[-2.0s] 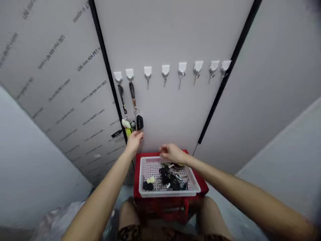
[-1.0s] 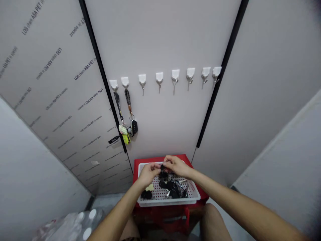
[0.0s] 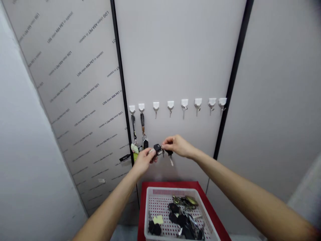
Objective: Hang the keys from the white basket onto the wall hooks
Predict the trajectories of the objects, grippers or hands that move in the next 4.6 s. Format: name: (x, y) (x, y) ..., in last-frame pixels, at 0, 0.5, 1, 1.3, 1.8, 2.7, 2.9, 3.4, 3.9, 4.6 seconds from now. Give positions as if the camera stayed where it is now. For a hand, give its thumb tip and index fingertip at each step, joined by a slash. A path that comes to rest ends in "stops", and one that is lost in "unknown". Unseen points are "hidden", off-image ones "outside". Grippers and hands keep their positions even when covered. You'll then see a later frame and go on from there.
bunch of black-headed keys: (163, 151) (156, 116) (157, 122) stops
key bunch with brass ornament: (186, 202) (186, 202) (186, 202) (186, 202) (183, 206) (180, 182) (178, 178) (170, 173) (168, 170) (172, 123)
left hand: (157, 151)/(158, 153) (155, 123)/(154, 119) (162, 164)/(162, 160) (172, 211)/(173, 203) (174, 215)/(176, 211) (175, 179)/(173, 179) (173, 171)/(172, 170) (165, 163)/(164, 162) (166, 164)/(164, 159) (172, 133)/(171, 123)
right hand: (162, 148)/(163, 150) (156, 110)/(155, 113) (169, 144)/(166, 140) (185, 203)/(183, 202) (188, 206)/(183, 203) (180, 173)/(181, 170) (178, 171)/(177, 168) (172, 174)/(174, 178) (174, 166)/(176, 170) (173, 110)/(174, 112)

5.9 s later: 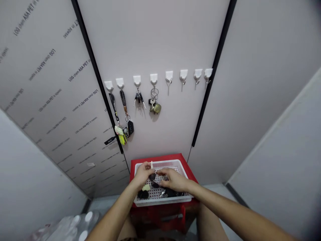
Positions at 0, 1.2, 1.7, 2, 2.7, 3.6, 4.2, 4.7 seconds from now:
keys with round black heads: (153, 177) (173, 86) (170, 97) stops
bunch of black-headed keys: hidden hidden hidden hidden (172, 184) (165, 161) (190, 104) (182, 94)
left hand: (155, 171)/(154, 169) (174, 99)/(171, 90) (169, 117)/(167, 109) (165, 173)/(166, 165) (164, 182)/(167, 185) (165, 154)/(166, 154) (189, 115)/(188, 105) (185, 107)/(184, 97)
right hand: (161, 184)/(156, 175) (174, 75)/(172, 77) (177, 91)/(174, 87) (171, 165)/(165, 163) (173, 171)/(171, 172) (168, 155)/(167, 158) (191, 95)/(189, 100) (190, 85)/(186, 89)

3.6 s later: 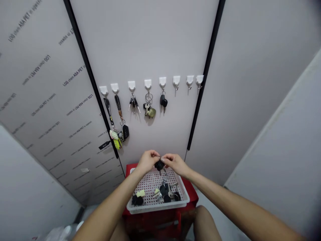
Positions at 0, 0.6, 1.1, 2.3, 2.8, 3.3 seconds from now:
bunch of black-headed keys: (160, 165) (182, 109) (175, 99) stops
black keys with metal clip: (165, 189) (165, 189) (165, 189) (166, 187) (167, 170) (176, 144)
left hand: (159, 158)/(160, 158) (181, 120)/(180, 110) (177, 112)/(176, 102) (163, 189)/(163, 180) (168, 162)/(170, 167) (177, 154)/(176, 149)
right hand: (162, 159)/(161, 163) (183, 101)/(181, 105) (182, 91)/(178, 95) (169, 180)/(167, 180) (166, 157)/(162, 152) (179, 132)/(177, 134)

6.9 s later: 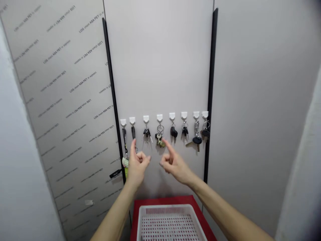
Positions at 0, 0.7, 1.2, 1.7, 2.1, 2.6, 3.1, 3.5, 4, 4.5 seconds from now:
lanyard keychain with neon yellow tag: (125, 162) (125, 162) (133, 145) (142, 166) (153, 197) (162, 214) stops
black car key fob with braided strap: (134, 134) (134, 134) (124, 141) (136, 163) (147, 201) (176, 209) stops
bunch of black-headed keys: (147, 134) (147, 134) (146, 124) (145, 121) (146, 153) hidden hidden hidden hidden hidden
key bunch with brass ornament: (160, 139) (160, 139) (160, 139) (160, 139) (160, 139) (160, 139) (165, 137) (164, 136) (170, 133) hidden
keys with round black heads: (174, 133) (174, 133) (174, 133) (174, 133) (174, 133) (174, 133) (176, 115) (173, 125) (177, 159) hidden
left hand: (150, 157)/(136, 142) (130, 148)/(120, 141) (124, 123)/(125, 127) (136, 141)/(135, 146) (147, 171)/(147, 177) (164, 163)/(158, 157) (157, 122)/(156, 120) (160, 116)/(161, 117) (168, 116)/(168, 117) unknown
right hand: (162, 166)/(163, 143) (150, 146)/(151, 135) (152, 121)/(148, 119) (146, 112)/(145, 117) (149, 145)/(149, 152) (177, 156)/(175, 149) (175, 120)/(173, 116) (174, 128)/(171, 126) (182, 163)/(175, 161) (192, 188)/(185, 185)

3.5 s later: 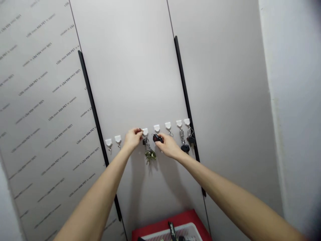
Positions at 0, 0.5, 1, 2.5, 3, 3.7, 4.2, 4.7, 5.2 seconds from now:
key bunch with brass ornament: (149, 151) (152, 149) hidden hidden hidden outside stops
keys with round black heads: (157, 139) (167, 174) hidden hidden hidden hidden hidden hidden hidden
bunch of black-headed keys: (172, 142) (172, 142) (172, 142) (165, 211) hidden hidden hidden hidden hidden
black keys with metal clip: (184, 145) (184, 145) (184, 145) (180, 233) hidden hidden hidden hidden hidden
small ring of dark keys: (191, 139) (191, 139) (191, 139) (191, 139) (190, 136) (183, 208) hidden hidden hidden
right hand: (157, 142)/(155, 139) (170, 179)/(163, 177) (185, 204)/(179, 202) (187, 226)/(184, 230) (188, 139)/(191, 134) (186, 197)/(182, 197) (163, 177)/(166, 199) (158, 174)/(162, 197) (156, 209)/(166, 220)

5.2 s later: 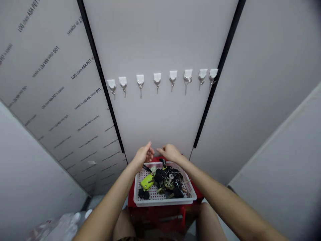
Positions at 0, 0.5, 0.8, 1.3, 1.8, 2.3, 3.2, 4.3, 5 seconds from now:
lanyard keychain with neon yellow tag: (149, 178) (151, 173) (152, 169) (132, 133) (117, 131) (114, 132) (119, 134) stops
keys with round black heads: hidden hidden hidden hidden hidden hidden hidden (132, 108) (125, 102)
left hand: (151, 142)/(153, 154) (154, 167)/(155, 163) (158, 159)/(160, 156) (134, 119)/(137, 120) (120, 116)/(122, 119) (117, 133)/(116, 125) (155, 174)/(157, 175) (128, 108)/(126, 107) (128, 119)/(129, 114)
right hand: (157, 149)/(165, 156) (155, 155)/(156, 159) (152, 145)/(149, 142) (125, 101)/(126, 99) (111, 102)/(114, 101) (141, 145)/(141, 145) (168, 176)/(163, 174) (132, 98)/(131, 103) (131, 103)/(129, 104)

